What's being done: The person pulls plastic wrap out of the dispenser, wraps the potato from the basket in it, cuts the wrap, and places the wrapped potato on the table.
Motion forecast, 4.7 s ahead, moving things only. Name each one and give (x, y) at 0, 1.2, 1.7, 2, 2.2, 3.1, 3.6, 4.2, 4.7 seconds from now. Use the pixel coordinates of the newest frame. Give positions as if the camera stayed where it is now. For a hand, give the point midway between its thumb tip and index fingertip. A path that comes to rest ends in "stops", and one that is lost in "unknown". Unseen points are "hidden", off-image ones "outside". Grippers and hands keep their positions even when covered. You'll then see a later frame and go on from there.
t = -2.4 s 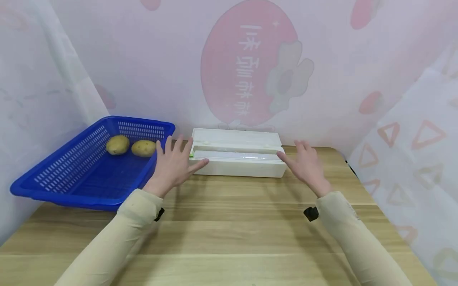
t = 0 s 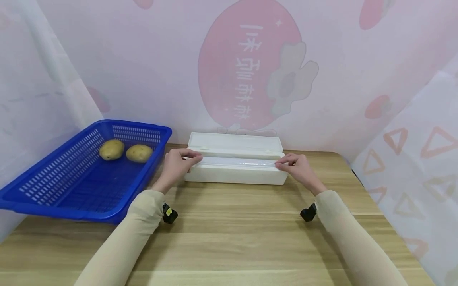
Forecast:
clear plastic wrap sheet: (238, 163) (238, 163) (238, 163) (238, 163) (238, 163) (238, 161) (238, 157) (240, 150) (240, 146)
left hand: (194, 156) (192, 154) (191, 155) (191, 154) (190, 154) (189, 151) (188, 143) (187, 133) (186, 124)
right hand: (267, 165) (269, 161) (270, 160) (271, 163) (271, 164) (273, 158) (274, 152) (277, 143) (280, 137)

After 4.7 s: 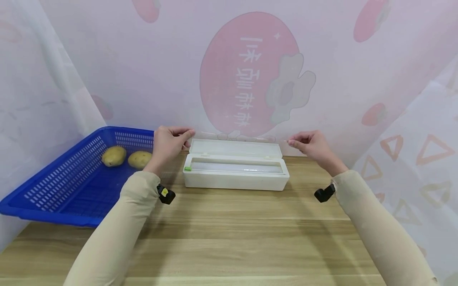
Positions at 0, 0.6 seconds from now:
left hand: (187, 131) (186, 117)
right hand: (279, 143) (281, 128)

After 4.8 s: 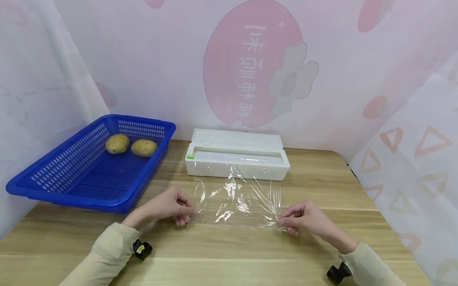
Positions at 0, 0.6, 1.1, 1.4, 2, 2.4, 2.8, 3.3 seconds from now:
left hand: (188, 215) (186, 218) (183, 221) (182, 222) (179, 219) (175, 217) (175, 210) (197, 161)
right hand: (272, 222) (265, 216) (262, 219) stops

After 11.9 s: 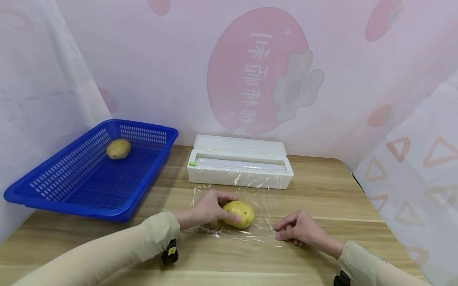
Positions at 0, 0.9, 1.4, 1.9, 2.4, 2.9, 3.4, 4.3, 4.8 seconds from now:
left hand: (230, 207) (218, 211) (194, 236) (189, 234) (184, 231) (183, 220) (188, 209) (186, 214) (222, 216)
right hand: (266, 233) (269, 230) (273, 247) (276, 247) (278, 245) (278, 236) (275, 224) stops

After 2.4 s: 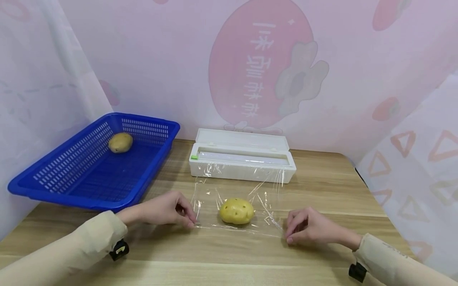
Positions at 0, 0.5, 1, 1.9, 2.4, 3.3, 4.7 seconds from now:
clear plastic wrap sheet: (238, 200) (238, 196) (240, 195) (239, 196) (243, 196) (244, 191) (242, 182)
yellow potato: (237, 211) (237, 211) (237, 211) (237, 211) (237, 212) (237, 205) (238, 195)
left hand: (186, 224) (185, 213) (190, 203) (188, 208) (224, 210) (230, 200) (226, 192)
right hand: (280, 239) (279, 230) (277, 218) (276, 219) (276, 219) (262, 203) (237, 192)

